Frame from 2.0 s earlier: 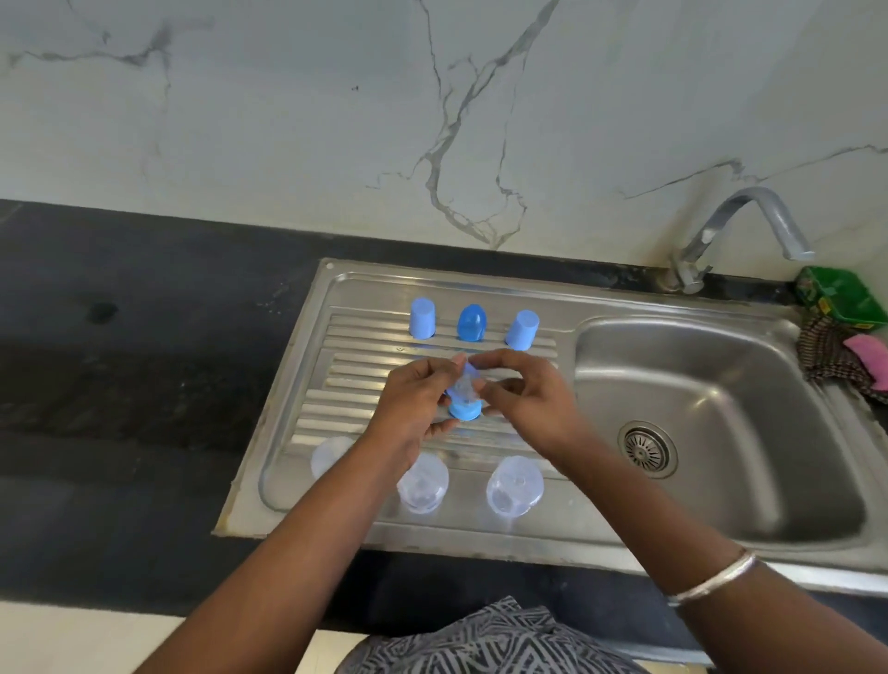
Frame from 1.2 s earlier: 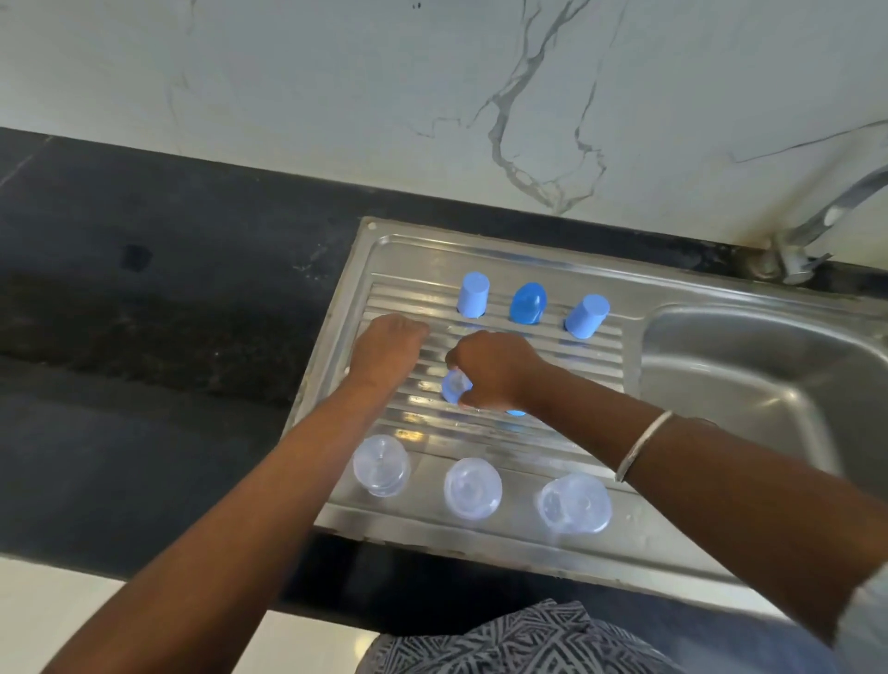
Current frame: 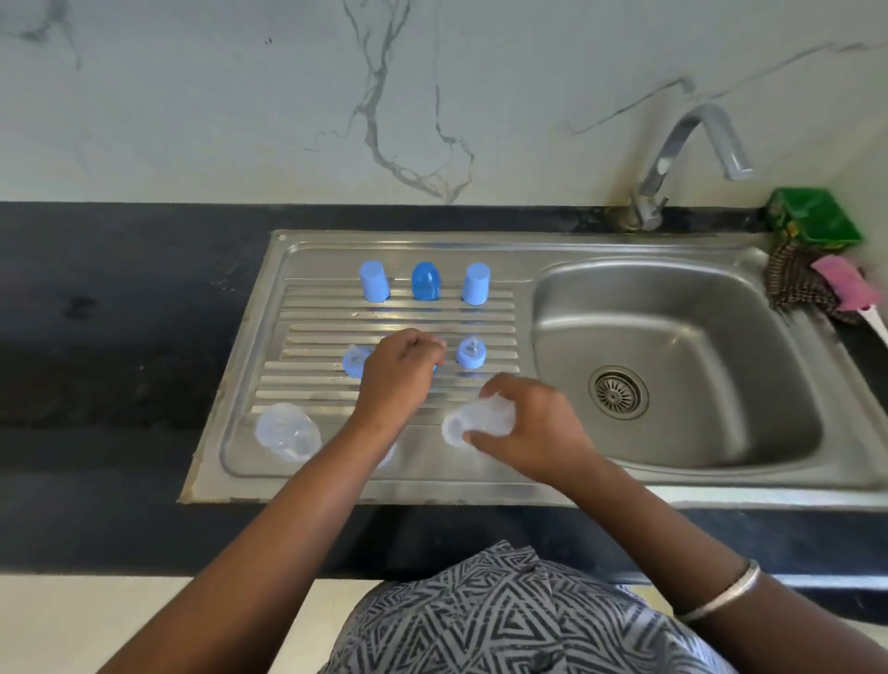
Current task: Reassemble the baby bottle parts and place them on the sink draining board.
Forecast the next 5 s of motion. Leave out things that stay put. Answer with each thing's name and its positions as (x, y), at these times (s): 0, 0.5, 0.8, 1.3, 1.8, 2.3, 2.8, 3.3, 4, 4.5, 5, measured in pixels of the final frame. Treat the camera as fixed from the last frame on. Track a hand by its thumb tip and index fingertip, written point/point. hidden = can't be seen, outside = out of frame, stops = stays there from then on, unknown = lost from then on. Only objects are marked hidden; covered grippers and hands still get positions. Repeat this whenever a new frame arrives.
light blue ring with nipple: (472, 353) (472, 353) (472, 353) (473, 363) (523, 386) (506, 413) (499, 414) stops
clear baby bottle: (479, 421) (516, 397) (504, 422) (507, 434) (500, 434) (488, 433) (487, 434) (489, 435) (482, 433) stops
left hand: (441, 343)/(446, 354) (528, 383)/(523, 389) (528, 427)/(495, 402) (529, 442)/(507, 410) (523, 445)/(498, 415) (517, 449)/(486, 426) (519, 452)/(491, 406) (518, 449)/(488, 410) (516, 450)/(489, 406) (515, 446)/(500, 408) (516, 448)/(503, 406)
right hand: (467, 432)/(484, 400) (524, 419)/(533, 389) (522, 369)/(511, 339) (489, 361)/(481, 367) (524, 402)/(514, 376) (514, 435)/(490, 405) (479, 430)/(515, 413) (479, 422)/(516, 413) (484, 434)/(483, 394) (487, 426)/(497, 409) (493, 425)/(497, 409)

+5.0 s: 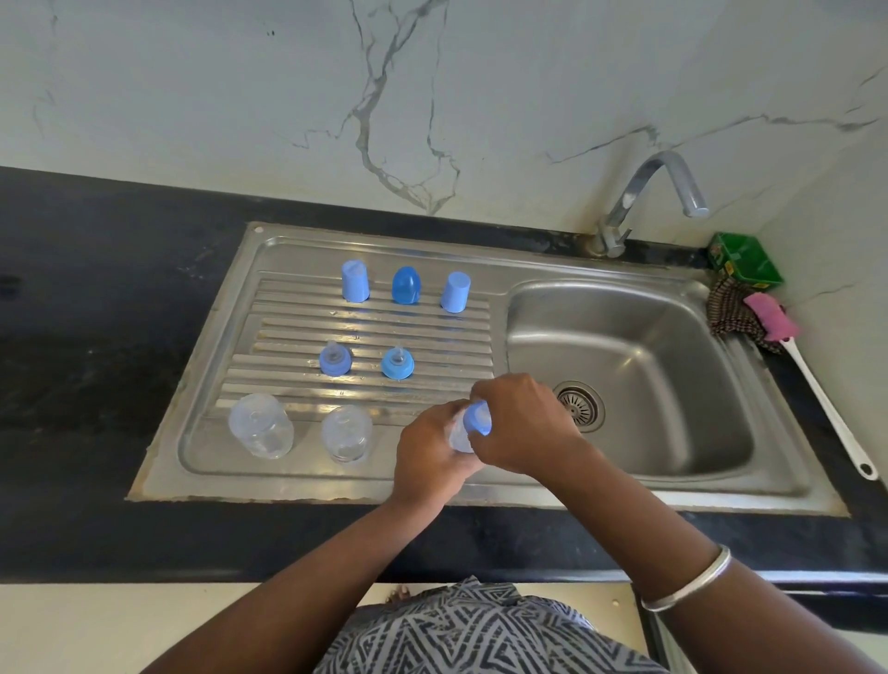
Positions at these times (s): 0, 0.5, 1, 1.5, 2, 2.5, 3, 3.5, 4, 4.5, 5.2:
clear baby bottle: (462, 431) (465, 432) (463, 435) (466, 436) (466, 439) (467, 438) (471, 436) (469, 439) (465, 437) (463, 437) (477, 395)
light blue cylindrical cap: (455, 292) (455, 292) (455, 292) (455, 292) (456, 288) (456, 302) (494, 389) (486, 412) (481, 410) (483, 405) (474, 354)
left hand: (495, 448)/(484, 407) (498, 450)/(482, 409) (490, 450)/(482, 409) (501, 451)/(477, 408) (500, 449)/(473, 410) (501, 450)/(475, 410) (498, 449)/(474, 414) (499, 451)/(478, 408) (498, 449)/(474, 418) (496, 453)/(474, 408) (500, 397)/(475, 370)
right hand: (477, 424)/(480, 409) (475, 423)/(480, 409) (464, 421)/(486, 409) (474, 384)/(483, 383) (444, 303)/(457, 259) (452, 307)/(455, 287) (494, 401)/(485, 373) (494, 423)/(468, 394) (485, 418)/(474, 403) (473, 409)/(489, 376) (485, 413)/(476, 362)

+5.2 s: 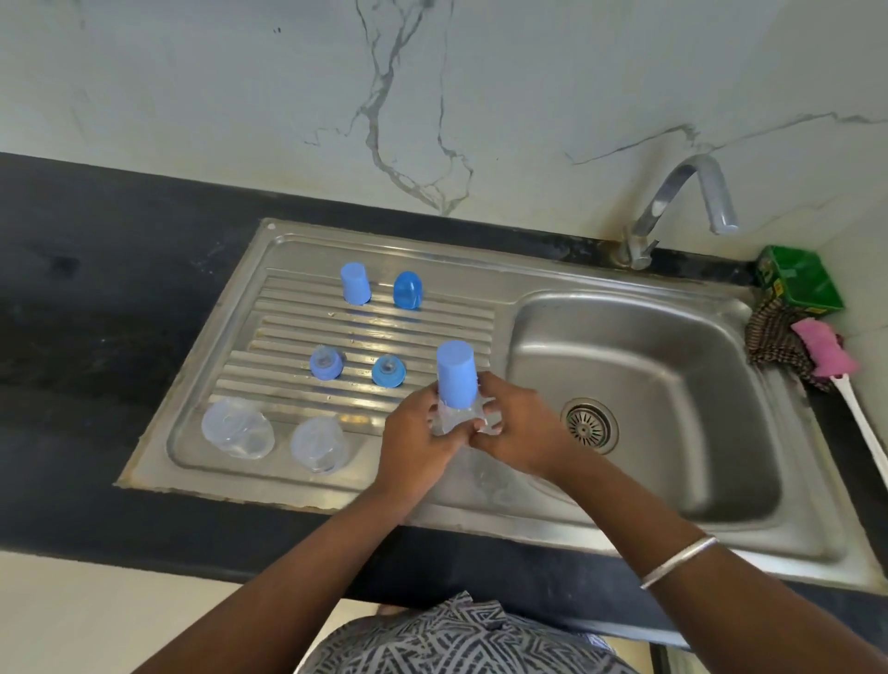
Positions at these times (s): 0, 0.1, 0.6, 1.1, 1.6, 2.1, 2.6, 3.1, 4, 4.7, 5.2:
bright blue ring with nipple: (388, 371) (388, 371) (388, 371) (388, 371) (388, 371) (388, 371) (388, 371) (387, 372) (385, 373) (344, 441) (344, 439)
clear baby bottle: (459, 414) (458, 405) (475, 284) (466, 268) stops
clear printed baby bottle: (320, 445) (320, 445) (320, 445) (320, 445) (320, 445) (320, 445) (339, 425) (365, 392) (347, 444) (338, 458) (340, 454)
light blue cylindrical cap: (457, 372) (454, 361) (485, 241) (469, 227) stops
left hand: (480, 420)/(459, 389) (476, 410)/(459, 383) (443, 452)/(443, 413) (432, 454)/(420, 430) (435, 451)/(424, 432) (339, 355)/(332, 347) (296, 354)/(305, 369) (364, 375)/(359, 381) (363, 467)/(351, 419) (358, 475)/(341, 422) (360, 470)/(347, 426)
right hand: (464, 435)/(461, 380) (463, 426)/(459, 376) (468, 293)/(484, 263) (461, 277)/(475, 246) (480, 296)/(504, 265) (376, 415)/(352, 373) (313, 441)/(332, 393) (361, 423)/(381, 404) (386, 387)/(375, 356) (349, 456)/(320, 425) (345, 453)/(328, 436)

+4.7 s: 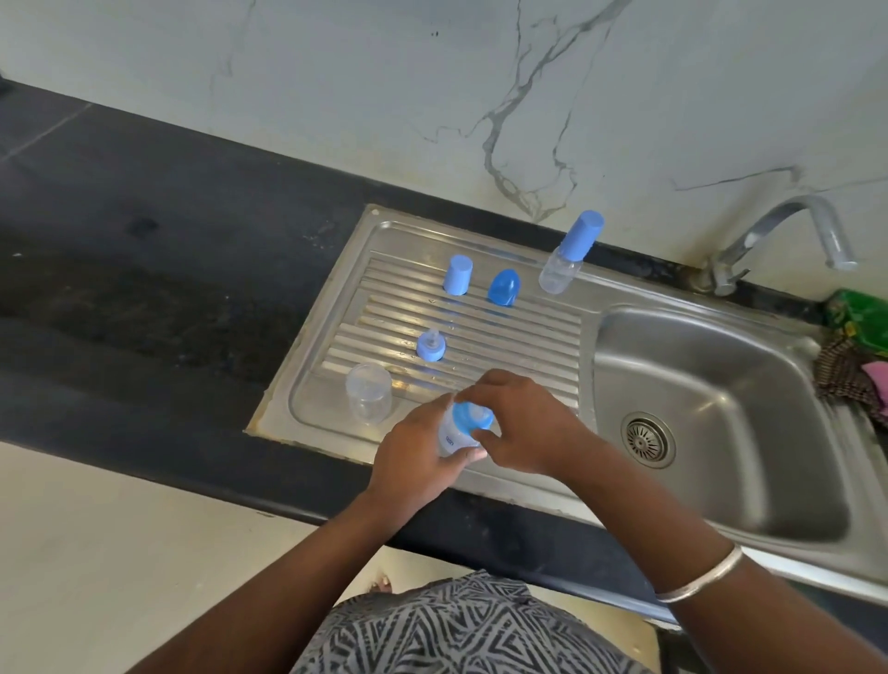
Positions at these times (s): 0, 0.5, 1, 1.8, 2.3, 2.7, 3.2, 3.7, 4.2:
dark blue domed cap: (504, 288) (504, 288) (504, 288) (504, 288) (504, 288) (504, 288) (504, 288) (494, 290) (494, 310)
right hand: (478, 430)/(451, 398) (475, 426)/(456, 410) (468, 430)/(465, 402) (468, 426)/(474, 390) (453, 406)/(488, 401) (457, 414)/(483, 401) (488, 325)/(497, 329) (506, 296)/(497, 273) (492, 310)/(496, 293)

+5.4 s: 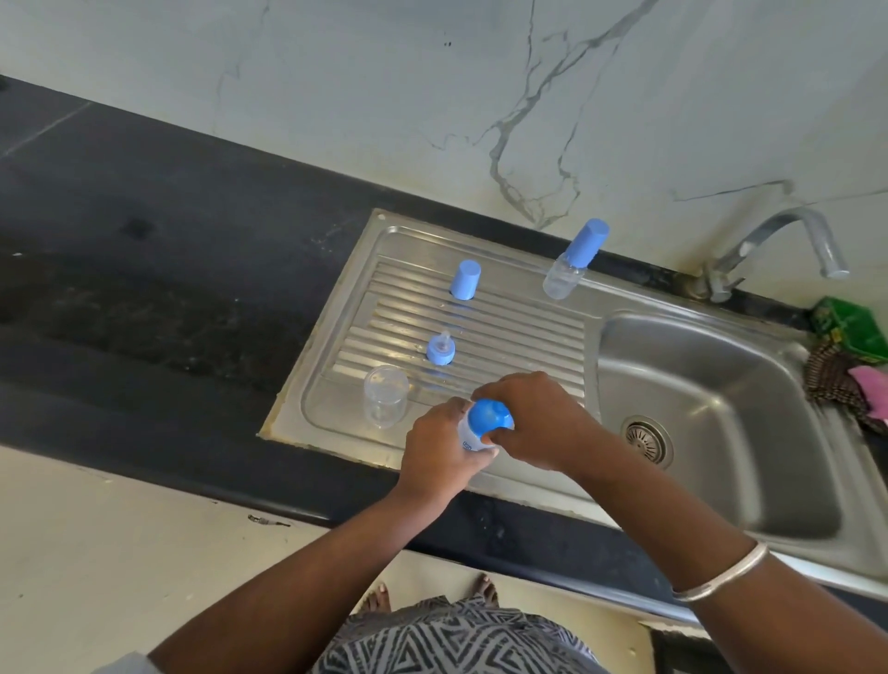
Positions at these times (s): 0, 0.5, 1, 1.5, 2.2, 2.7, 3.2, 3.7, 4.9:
clear printed baby bottle: (472, 434) (470, 435) (468, 432) (479, 427) (504, 357) (516, 262) stops
clear baby bottle: (386, 395) (386, 395) (386, 395) (386, 395) (386, 395) (386, 395) (386, 395) (386, 395) (399, 372)
dark blue domed cap: (488, 417) (486, 408) (488, 410) (492, 403) (523, 320) (523, 236) stops
left hand: (498, 445)/(478, 408) (502, 449)/(480, 420) (497, 446)/(478, 422) (502, 442)/(486, 414) (518, 386)/(498, 351) (486, 429)/(462, 406) (483, 428)/(463, 407) (481, 422)/(485, 405) (383, 345)/(389, 373)
right hand: (487, 431)/(471, 404) (469, 403)/(501, 409) (472, 409)/(506, 408) (491, 400)/(497, 386) (502, 366)/(509, 332) (500, 276)/(524, 250) (494, 277)/(520, 256) (519, 289)/(542, 280) (391, 374)/(419, 363)

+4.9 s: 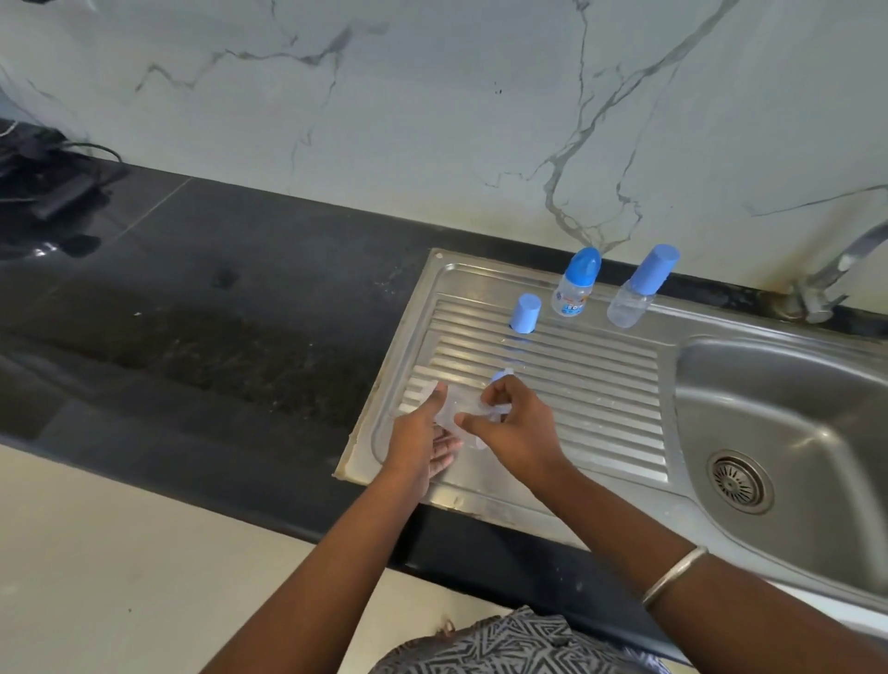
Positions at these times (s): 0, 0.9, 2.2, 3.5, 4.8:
light blue ring with nipple: (499, 377) (502, 383) (490, 433) stops
clear baby bottle: (465, 413) (484, 447) (477, 451) stops
left hand: (448, 386)/(455, 414) (512, 466)/(490, 423) (510, 466)/(486, 430) (511, 465)/(487, 426) (505, 468)/(481, 426)
right hand: (457, 415)/(484, 404) (504, 396)/(509, 384) (472, 455)/(492, 426) (478, 441)/(509, 430) (477, 452)/(496, 421)

